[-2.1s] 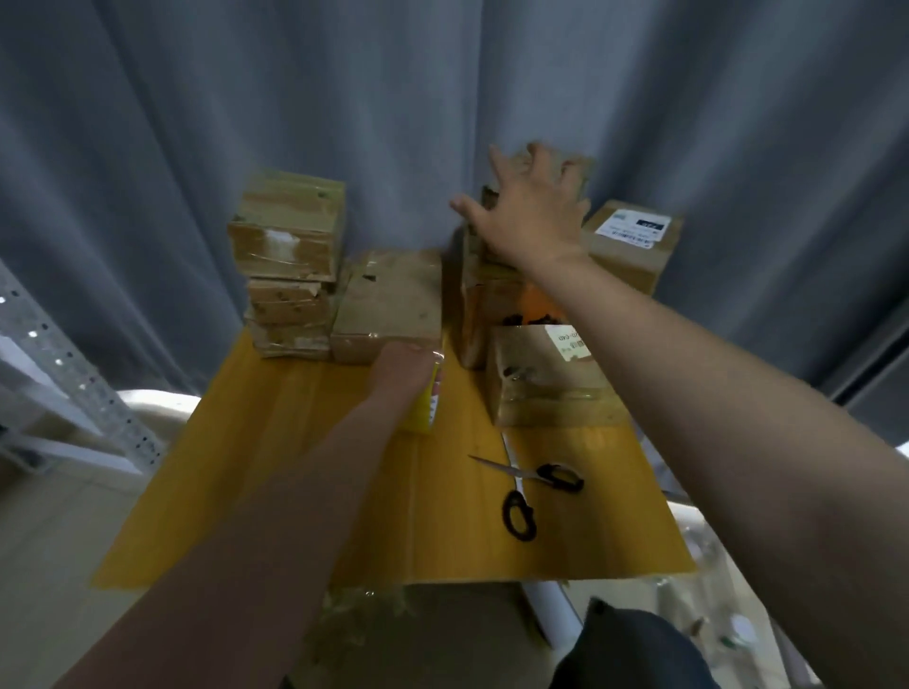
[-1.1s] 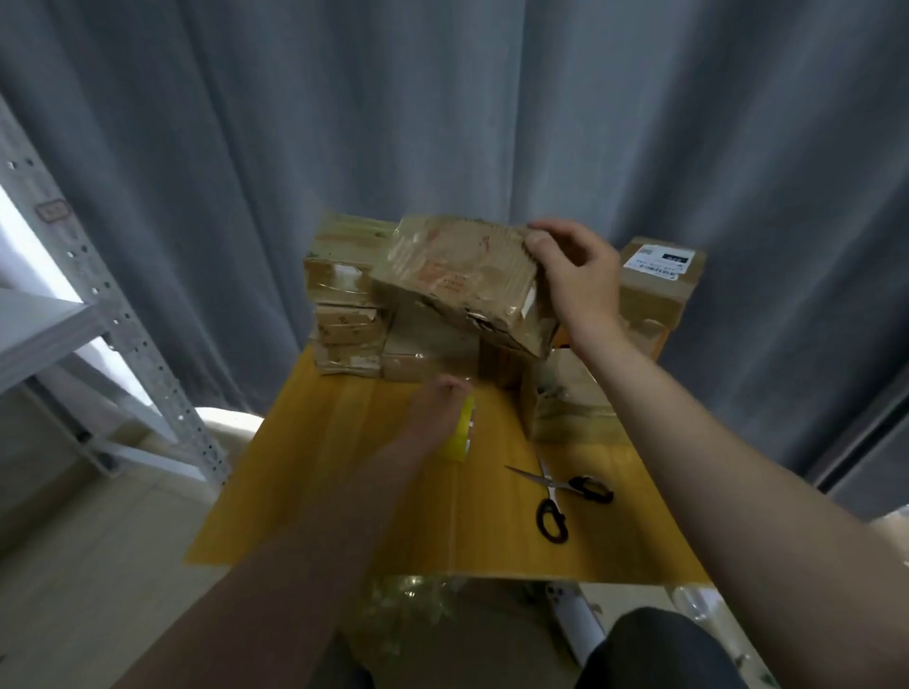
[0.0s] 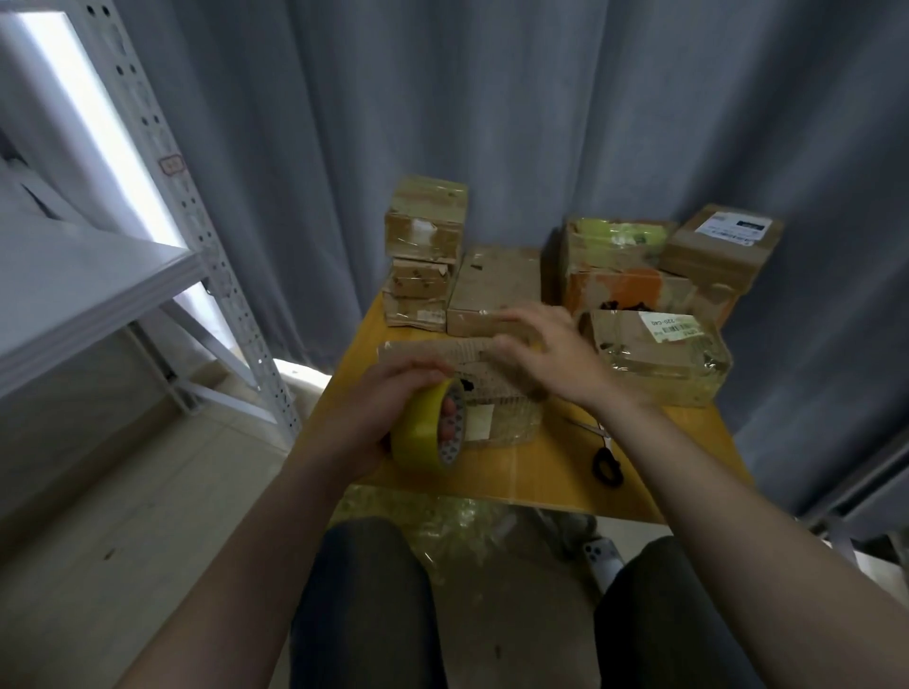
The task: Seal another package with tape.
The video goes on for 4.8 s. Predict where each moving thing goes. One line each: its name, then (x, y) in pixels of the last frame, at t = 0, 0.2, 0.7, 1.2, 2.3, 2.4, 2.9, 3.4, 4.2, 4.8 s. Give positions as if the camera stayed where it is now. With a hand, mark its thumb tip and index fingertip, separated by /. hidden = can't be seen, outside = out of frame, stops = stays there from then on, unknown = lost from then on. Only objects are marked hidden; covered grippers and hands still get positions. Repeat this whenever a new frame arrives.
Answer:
yellow tape roll: (429, 425) (432, 432) (459, 418) (464, 421) (446, 491) (445, 491) (449, 490) (449, 492) (482, 512) (492, 491)
left hand: (439, 372)/(456, 368) (450, 383)/(466, 384) (473, 364)/(480, 356) (484, 393)/(454, 343) (466, 435)/(469, 456) (466, 435)/(470, 457) (466, 434)/(470, 452) (470, 438)/(471, 448) (505, 453)/(482, 445) (428, 429)/(449, 355)
right hand: (495, 337)/(490, 312) (477, 416)/(464, 353) (458, 374)/(451, 372) (478, 366)/(474, 369) (466, 329)/(470, 336) (467, 329)/(472, 340) (424, 377)/(443, 336) (431, 345)/(457, 323) (472, 439)/(502, 497) (491, 451)/(481, 482)

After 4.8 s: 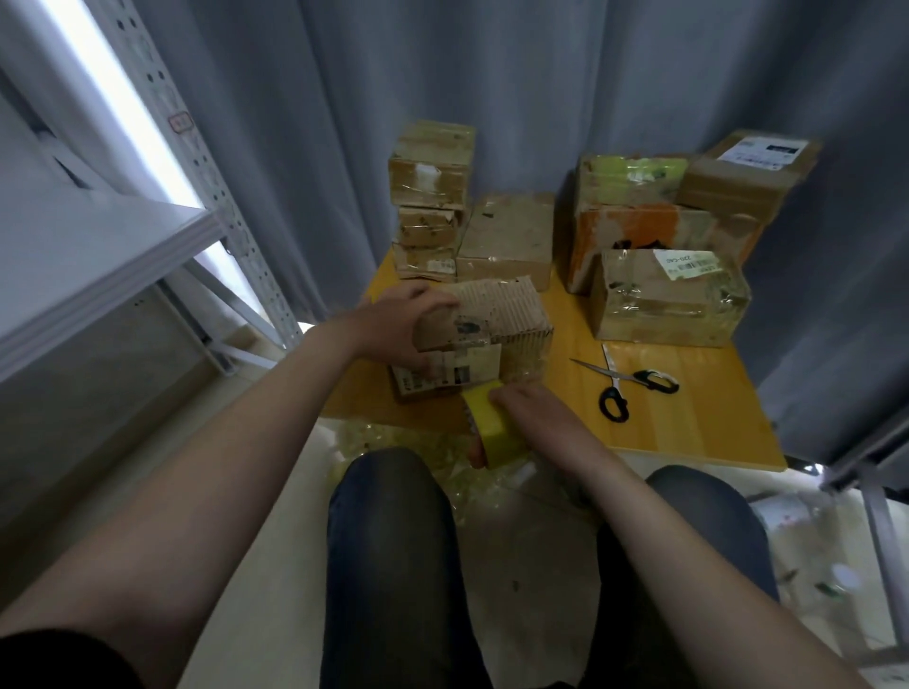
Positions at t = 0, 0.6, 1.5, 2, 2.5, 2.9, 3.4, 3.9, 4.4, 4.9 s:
brown cardboard box with barcode label: (472, 334) (454, 341) (479, 329) (481, 333) (479, 331) (465, 327) (452, 327) (455, 312) (454, 253) (486, 282)
yellow tape roll: (493, 423) (484, 303) (492, 396) (490, 392) (492, 393) (496, 346) (486, 309) (481, 290) (492, 236) (479, 191)
left hand: (434, 370)/(453, 299) (437, 304)/(430, 288) (468, 365)/(450, 286) (465, 351)/(482, 295) (462, 348)/(500, 318) (465, 319)/(496, 284) (454, 287)/(463, 269) (460, 349)/(450, 258) (452, 297)/(452, 202) (447, 298)/(465, 220)
right hand: (491, 386)/(482, 415) (488, 299)/(485, 315) (491, 372)/(477, 399) (490, 371)/(478, 397) (491, 373)/(478, 392) (501, 334)/(488, 348) (488, 301)/(477, 306) (484, 276)/(477, 294) (510, 248)/(511, 269) (587, 284)/(542, 287)

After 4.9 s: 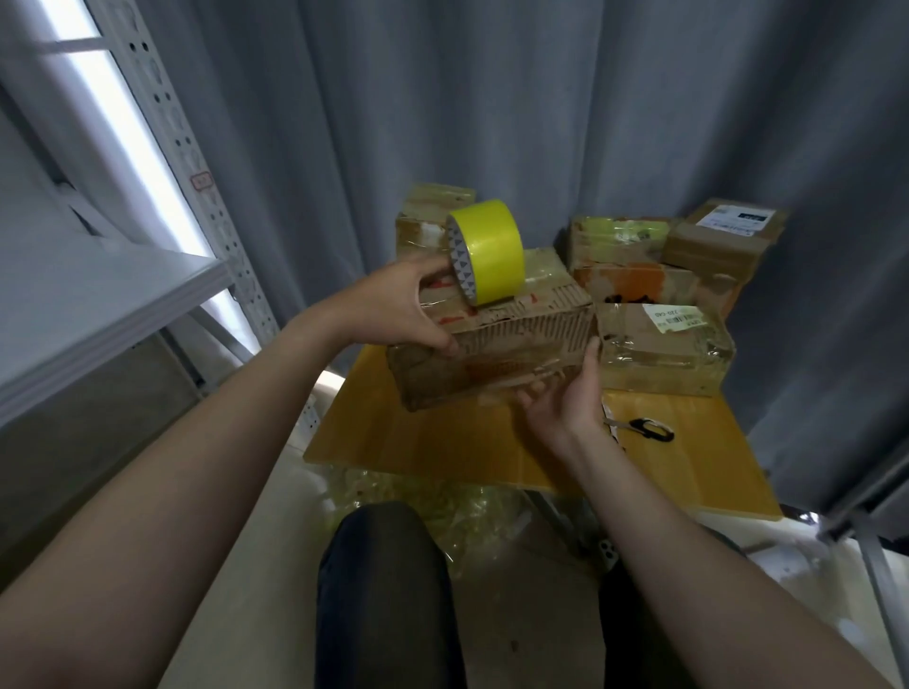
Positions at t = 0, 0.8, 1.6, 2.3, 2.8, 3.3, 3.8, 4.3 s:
brown cardboard box with barcode label: (490, 334) (482, 332) (476, 379) (470, 378) (482, 383) (485, 385) (481, 379) (445, 389)
yellow tape roll: (484, 251) (497, 281) (488, 309) (500, 407) (495, 439) (496, 439) (493, 433) (475, 358)
left hand: (457, 350)/(473, 278) (465, 362)/(461, 278) (461, 392)/(469, 330) (447, 408)/(453, 351) (446, 416)/(465, 330) (461, 408)/(498, 377) (462, 396)/(496, 368) (442, 349)/(461, 343)
right hand: (584, 336)/(541, 338) (539, 342)/(478, 363) (490, 310)/(491, 319) (494, 373)/(511, 407) (490, 413)/(504, 439) (486, 417)/(494, 436) (491, 424)/(501, 450) (485, 354)/(471, 345)

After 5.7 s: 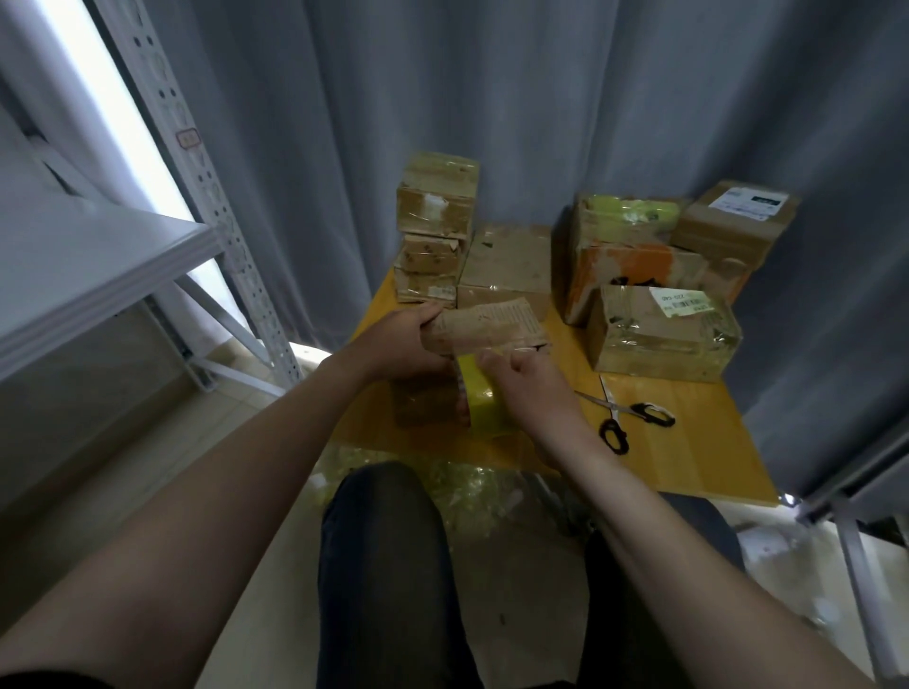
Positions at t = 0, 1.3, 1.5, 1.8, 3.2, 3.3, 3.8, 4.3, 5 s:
yellow tape roll: (483, 393) (481, 420) (481, 420) (484, 383) (485, 397) (489, 421) (476, 423) stops
left hand: (457, 367)/(442, 300) (452, 363)/(439, 296) (451, 370)/(437, 297) (452, 356)/(444, 312) (464, 376)/(444, 308) (464, 382)/(444, 310) (458, 374)/(447, 310) (460, 378)/(455, 309) (474, 385)/(452, 395)
right hand: (479, 349)/(480, 393) (428, 344)/(438, 324) (447, 370)/(449, 336) (483, 370)/(497, 381) (483, 350)/(483, 391) (489, 387)/(492, 423) (448, 379)/(459, 338) (431, 315)/(447, 301) (457, 355)/(462, 318)

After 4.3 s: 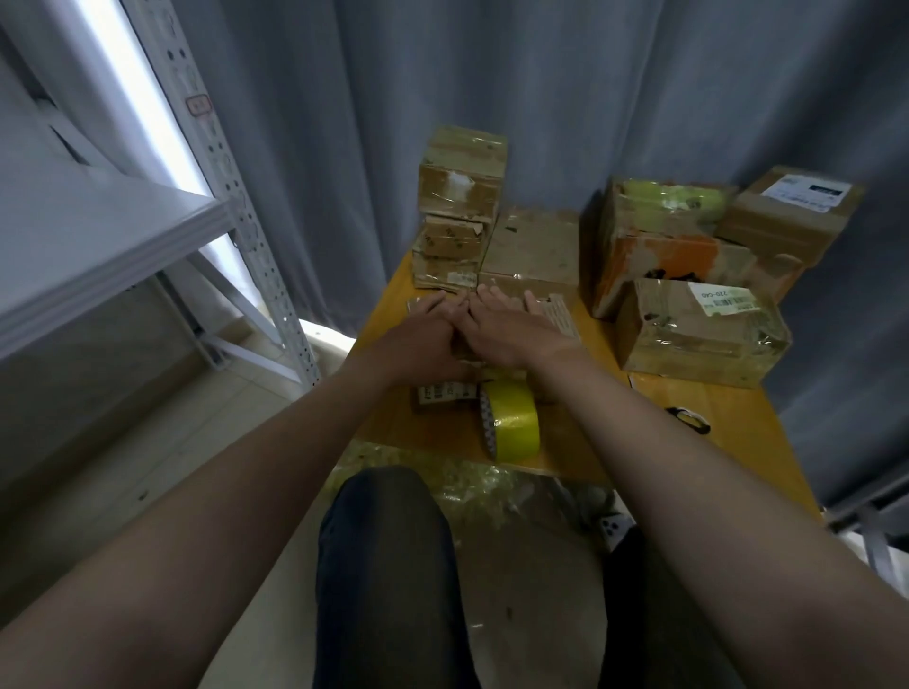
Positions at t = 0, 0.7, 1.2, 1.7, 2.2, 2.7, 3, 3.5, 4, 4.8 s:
yellow tape roll: (508, 419) (505, 433) (488, 461) (494, 488) (518, 500) (507, 508) (497, 506) (497, 512) (502, 544) (488, 511)
black-handled scissors: (682, 418) (682, 418) (682, 418) (682, 418) (696, 451) (670, 483) (582, 434) (579, 445) (632, 465) (661, 426)
left hand: (481, 373)/(477, 299) (497, 384)/(472, 392) (502, 403)/(503, 413) (506, 419)/(508, 432) (515, 421)/(511, 426) (502, 423)/(507, 438) (500, 421)/(508, 435) (498, 427)/(505, 436) (524, 472)/(527, 491) (511, 441)/(514, 457)
right hand: (452, 305)/(468, 290) (478, 350)/(485, 310) (479, 361)/(483, 308) (611, 345)/(602, 341) (644, 444)/(682, 440) (603, 458)/(610, 463) (552, 423)/(559, 423) (551, 438)/(550, 432) (613, 483)/(607, 451) (487, 346)/(472, 321)

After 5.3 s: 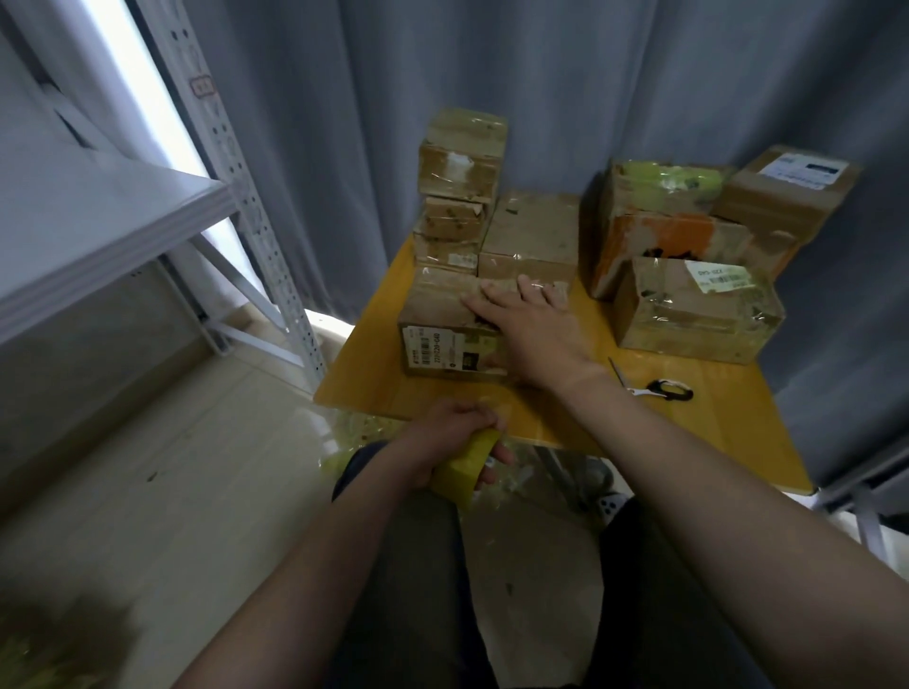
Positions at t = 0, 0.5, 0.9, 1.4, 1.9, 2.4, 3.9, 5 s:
yellow tape roll: (466, 466) (511, 400) (534, 375) (526, 415) (537, 411) stops
left hand: (495, 413)/(500, 430) (536, 351)/(545, 351) (571, 336)/(570, 326) (539, 359)/(543, 375) (548, 356)/(555, 375) (547, 358)/(552, 373) (545, 359)/(550, 380) (539, 348)/(545, 373)
right hand: (476, 356)/(464, 287) (517, 352)/(505, 332) (547, 305)/(540, 301) (542, 223)/(538, 232) (535, 257)/(537, 262) (553, 310)/(551, 314) (528, 279)/(530, 311) (541, 326)/(580, 312)

